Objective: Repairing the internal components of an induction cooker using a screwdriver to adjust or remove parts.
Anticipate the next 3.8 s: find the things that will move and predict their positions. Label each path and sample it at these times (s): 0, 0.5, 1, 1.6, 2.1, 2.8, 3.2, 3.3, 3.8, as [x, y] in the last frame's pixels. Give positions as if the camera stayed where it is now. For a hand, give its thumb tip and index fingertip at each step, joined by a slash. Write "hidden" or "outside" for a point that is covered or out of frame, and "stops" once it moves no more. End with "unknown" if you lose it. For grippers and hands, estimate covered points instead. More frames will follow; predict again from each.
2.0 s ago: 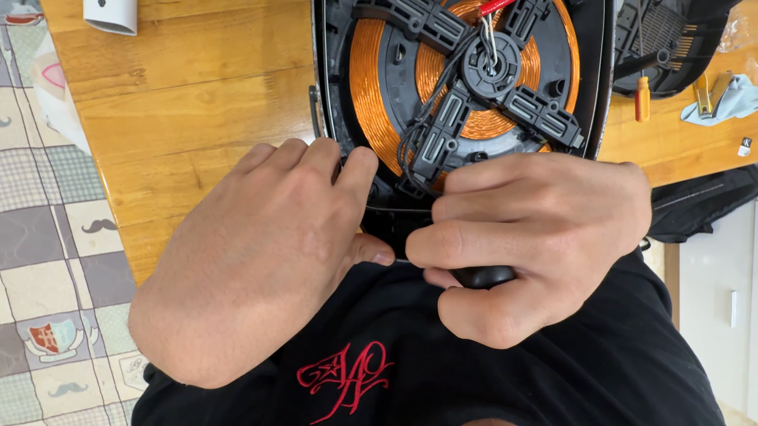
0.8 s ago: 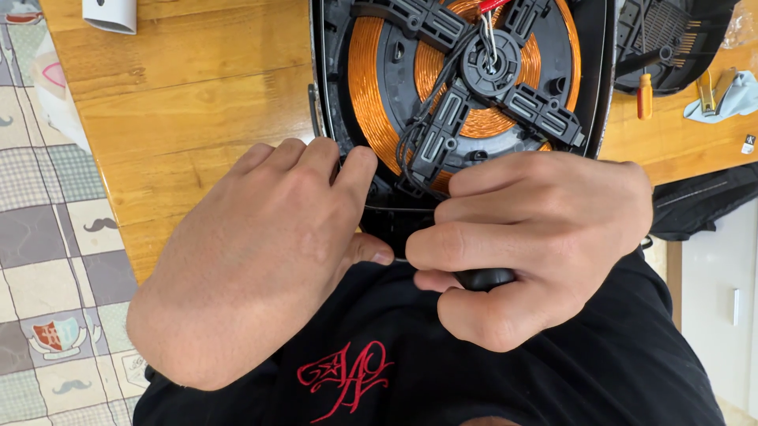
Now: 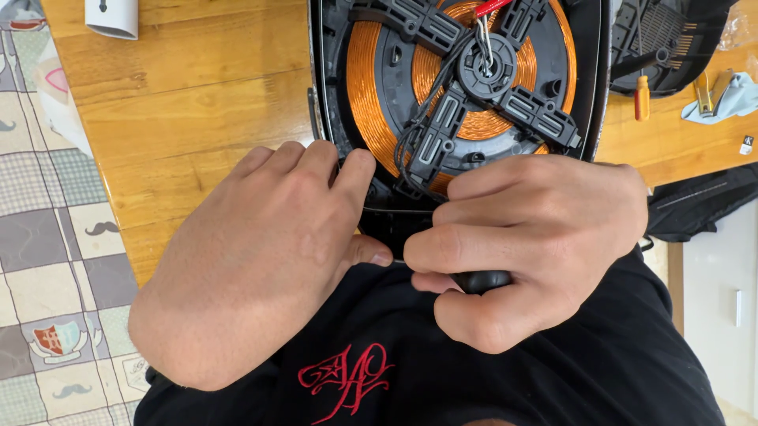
right hand: [434, 277]/[461, 295] [451, 288]/[466, 305] [449, 281]/[462, 302] [445, 283]/[460, 302] [451, 286]/[464, 303] [448, 290]/[461, 304] [448, 286]/[461, 304] [446, 287]/[460, 302] [444, 278]/[464, 298]

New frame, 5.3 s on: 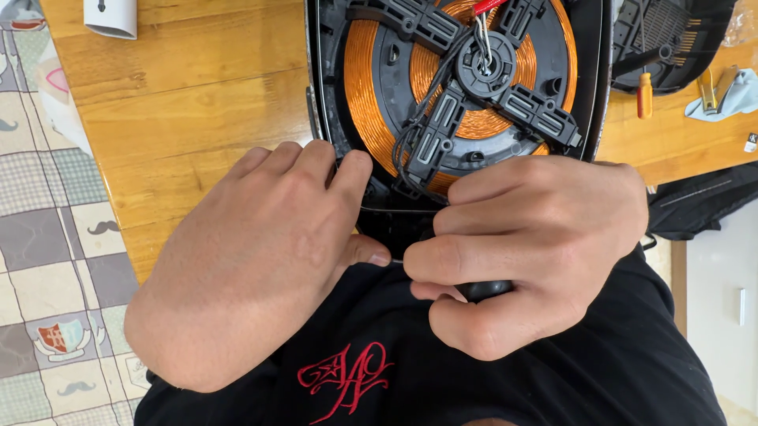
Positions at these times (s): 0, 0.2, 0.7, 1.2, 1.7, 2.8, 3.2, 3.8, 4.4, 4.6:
right hand: [430, 284]/[453, 302] [443, 292]/[455, 304] [445, 286]/[458, 304] [422, 280]/[455, 303] [436, 282]/[455, 304] [431, 290]/[461, 304] [426, 283]/[453, 303] [438, 290]/[453, 305] [448, 294]/[460, 305] [448, 295]/[460, 304]

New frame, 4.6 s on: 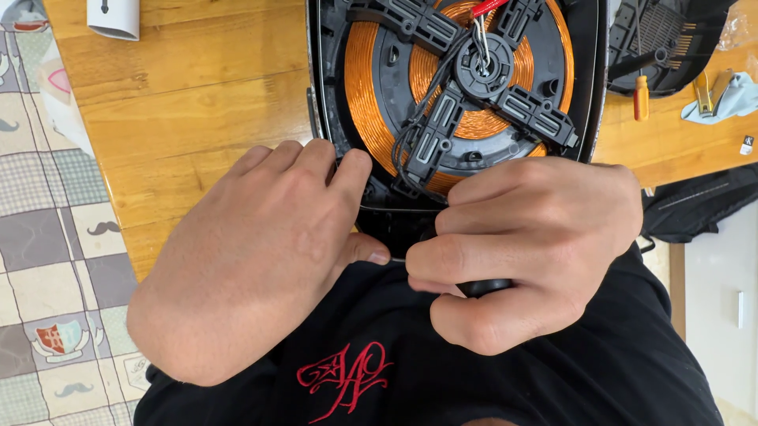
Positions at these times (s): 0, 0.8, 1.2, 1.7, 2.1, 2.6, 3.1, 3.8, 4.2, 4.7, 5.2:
right hand: [446, 291]/[458, 300] [439, 280]/[454, 301] [437, 278]/[452, 301] [433, 269]/[449, 301] [414, 273]/[449, 300] [441, 283]/[452, 303] [438, 282]/[452, 304] [436, 284]/[454, 304] [438, 286]/[455, 304] [443, 287]/[457, 305] [445, 293]/[455, 306]

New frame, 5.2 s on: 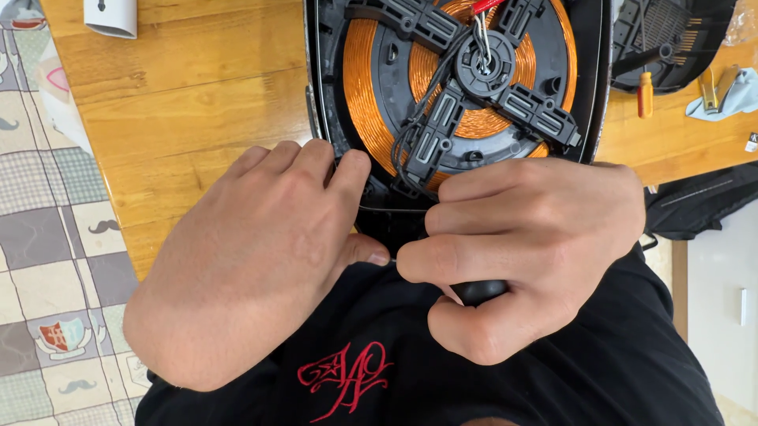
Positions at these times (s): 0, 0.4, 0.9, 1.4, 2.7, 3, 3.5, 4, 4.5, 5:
black-handled screwdriver: [478, 291] [477, 291] [476, 294] [479, 294] [475, 290] [471, 286] [469, 284] stops
right hand: [443, 294]/[454, 308] [439, 290]/[452, 308] [435, 290]/[456, 310] [442, 296]/[457, 309] [436, 279]/[457, 305] [433, 275]/[450, 307] [431, 272]/[459, 297] [436, 278]/[446, 271] [439, 281]/[458, 301] [438, 274]/[456, 303]

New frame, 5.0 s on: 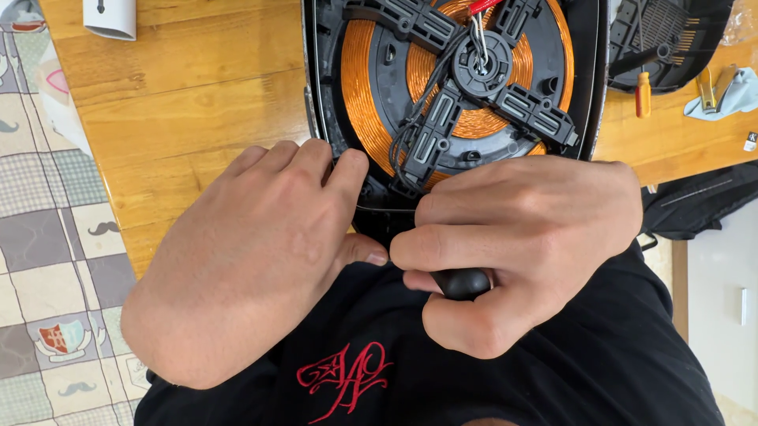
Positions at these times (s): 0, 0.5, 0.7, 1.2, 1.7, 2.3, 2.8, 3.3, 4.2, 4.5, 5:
black-handled screwdriver: [462, 283] [465, 284] [465, 282] [466, 284] [467, 284] [471, 282] [482, 271] [480, 288] stops
right hand: [436, 271]/[454, 299] [438, 277]/[458, 299] [437, 271]/[467, 288] [447, 275]/[469, 298] [434, 264]/[468, 300] [435, 274]/[451, 288] [432, 269]/[451, 291] [419, 280]/[455, 305] [434, 287]/[457, 303] [423, 280]/[456, 303] [439, 278]/[462, 309]

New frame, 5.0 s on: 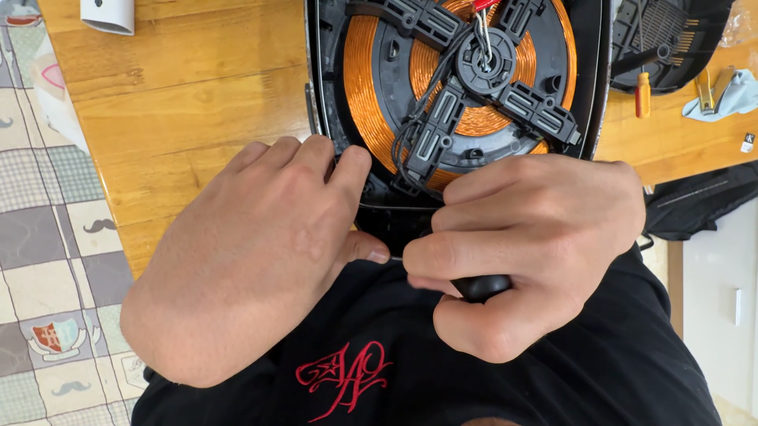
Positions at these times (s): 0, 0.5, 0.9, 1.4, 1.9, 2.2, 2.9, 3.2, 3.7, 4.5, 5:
right hand: [439, 275]/[461, 306] [446, 279]/[461, 308] [447, 279]/[464, 308] [448, 271]/[463, 303] [423, 278]/[462, 305] [447, 282]/[460, 303] [450, 282]/[463, 299] [433, 280]/[461, 296] [446, 274]/[459, 300] stops

